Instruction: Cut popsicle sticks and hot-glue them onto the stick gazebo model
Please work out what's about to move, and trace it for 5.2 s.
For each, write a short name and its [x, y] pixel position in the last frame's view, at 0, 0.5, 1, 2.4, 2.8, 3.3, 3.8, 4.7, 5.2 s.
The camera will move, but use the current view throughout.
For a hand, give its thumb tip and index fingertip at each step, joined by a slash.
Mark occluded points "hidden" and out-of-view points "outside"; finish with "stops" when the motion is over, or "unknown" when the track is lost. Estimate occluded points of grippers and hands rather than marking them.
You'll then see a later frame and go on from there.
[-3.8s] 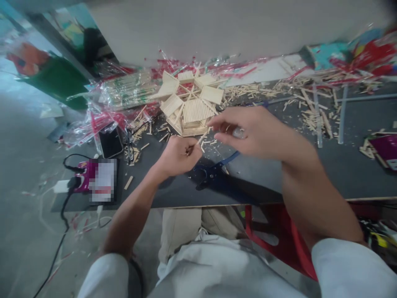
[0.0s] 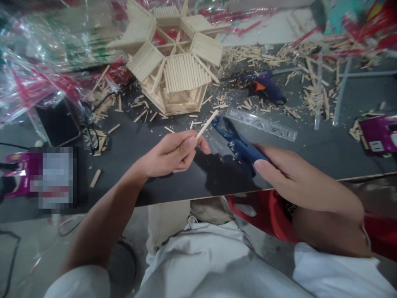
thin wooden stick: [207, 125] [210, 134] [206, 133] [201, 137] [191, 168] [188, 174] [186, 162] [190, 160] [186, 160]
blue-handled cutters: [237, 146] [221, 149] [214, 149] [208, 149] [200, 179] [197, 186] [196, 172] [206, 167] [201, 169]
left hand: [203, 140]/[205, 153] [206, 147]/[205, 160] [207, 146]/[190, 163] [197, 149]/[195, 165] [184, 185]/[186, 196] [185, 190]/[184, 204] [185, 178]/[188, 188] [193, 172]/[198, 178] [190, 171]/[195, 180]
right hand: [251, 160]/[238, 163] [234, 162]/[217, 160] [229, 163]/[210, 157] [213, 158]/[227, 178] [207, 187]/[228, 201] [204, 193]/[224, 199] [204, 172]/[224, 180] [211, 173]/[214, 161] [204, 169]/[221, 171]

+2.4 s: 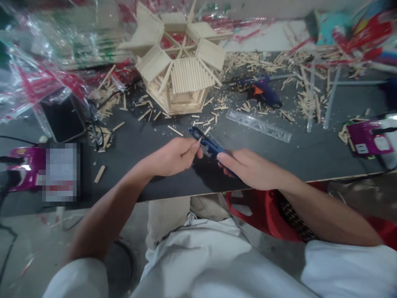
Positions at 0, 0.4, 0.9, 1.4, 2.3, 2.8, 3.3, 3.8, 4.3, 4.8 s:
thin wooden stick: [203, 136] [193, 165] [190, 171] [188, 159] [193, 158] [188, 157] [189, 163] [189, 168] hidden hidden
blue-handled cutters: [211, 147] [202, 174] [200, 181] [198, 168] [209, 166] [206, 169] [204, 167] [221, 154] [228, 150] [229, 150]
left hand: [200, 147]/[198, 162] [186, 182]/[187, 192] [187, 186]/[186, 199] [187, 175]/[190, 184] [195, 168]/[199, 175] [193, 168]/[196, 176] unknown
right hand: [215, 155]/[227, 175] [209, 183]/[228, 197] [205, 189]/[224, 195] [206, 169]/[224, 177] [212, 170]/[214, 159] [206, 165]/[221, 169] [205, 164]/[220, 168] [227, 155]/[237, 156] [229, 157]/[242, 142] [230, 157]/[239, 137]

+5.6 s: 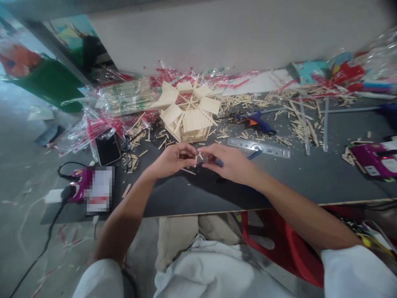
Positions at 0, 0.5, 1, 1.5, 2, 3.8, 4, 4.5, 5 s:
thin wooden stick: [198, 157] [200, 156] [203, 158] [202, 157] [203, 157] [192, 148] stops
blue hot glue gun: [257, 120] [257, 120] [257, 120] [257, 120] [257, 120] [282, 97] [280, 49] [218, 76] [204, 90]
left hand: [197, 162]/[195, 157] [200, 157]/[199, 149] [203, 162]/[204, 155] [204, 158]/[202, 155] [206, 164]/[203, 157] [194, 155]/[191, 146] stops
right hand: [205, 164]/[198, 156] [199, 164]/[199, 153] [202, 166]/[199, 153] [202, 158]/[201, 154] [201, 158]/[204, 152] [269, 107]/[275, 98] [256, 83]/[271, 61] [216, 99]/[220, 82] [214, 105]/[209, 90]

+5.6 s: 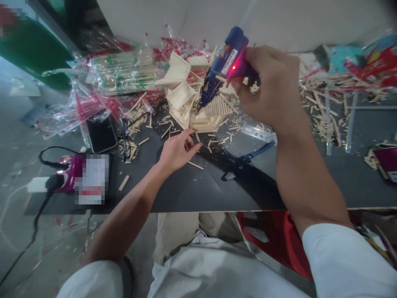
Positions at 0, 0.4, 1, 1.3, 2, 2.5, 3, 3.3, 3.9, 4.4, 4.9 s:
thin wooden stick: [198, 137] [198, 138] [197, 137] [198, 137] [198, 137] [198, 136] [197, 137] [193, 133] [200, 139] [190, 134] [198, 111]
blue hot glue gun: [226, 65] [226, 67] [227, 61] [227, 61] [229, 59] [230, 56] [233, 51] [276, 34] [272, 112] stops
left hand: [199, 145]/[197, 133] [200, 145]/[198, 133] [200, 145]/[198, 133] [200, 144]/[197, 133] [200, 144]/[197, 133] [201, 143]/[197, 132] [203, 142]/[200, 134] [199, 134]/[196, 133] [204, 143]/[201, 145] [193, 136]/[187, 141] [197, 129]/[194, 140]
right hand: [233, 87]/[231, 67] [232, 85]/[229, 70] [237, 81]/[228, 63] [235, 79]/[228, 61] [235, 68]/[228, 56] [236, 68]/[235, 48] [235, 66]/[240, 43] [264, 70]/[280, 42] [267, 91]/[272, 92] [194, 144]/[190, 138] [198, 122]/[196, 107]

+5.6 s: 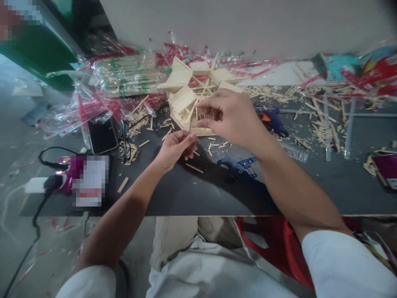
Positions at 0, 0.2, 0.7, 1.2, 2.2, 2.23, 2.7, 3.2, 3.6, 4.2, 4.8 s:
left hand: [200, 134]/[195, 142] [200, 137]/[195, 139] [188, 138]/[192, 126] [186, 138]/[195, 124] [185, 136]/[193, 122] [185, 136]/[193, 122] [188, 137]/[193, 124] [189, 137]/[193, 123] [188, 136]/[193, 125] [195, 148]/[199, 145] [192, 149]/[194, 147]
right hand: [197, 124]/[194, 114] [198, 120]/[193, 112] [202, 112]/[192, 114] [204, 109]/[195, 109] [202, 117]/[195, 119] [202, 117]/[195, 119] [204, 112]/[194, 115] [204, 113]/[191, 116] [206, 113]/[192, 116] [302, 78]/[295, 84] [310, 98]/[305, 98]

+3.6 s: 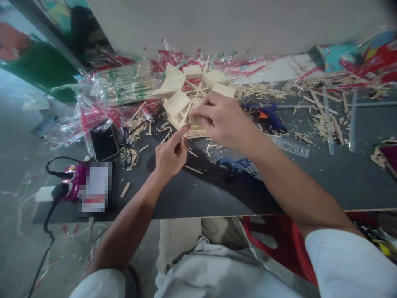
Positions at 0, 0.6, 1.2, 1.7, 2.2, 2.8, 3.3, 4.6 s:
short wooden stick: [192, 154] [192, 154] [192, 154] [192, 151] [195, 126] [189, 118] stops
left hand: [185, 139]/[189, 128] [193, 150]/[197, 147] [190, 151]/[193, 149] [184, 152]/[186, 153] [192, 131]/[187, 135] [190, 123]/[192, 135] [191, 125]/[192, 134] [191, 126]/[194, 133]
right hand: [200, 115]/[187, 119] [286, 76]/[283, 82] [294, 96]/[294, 95] [263, 115]/[268, 118] [213, 116]/[213, 122] [189, 108]/[188, 115] [185, 111]/[185, 115] [187, 115]/[186, 116]

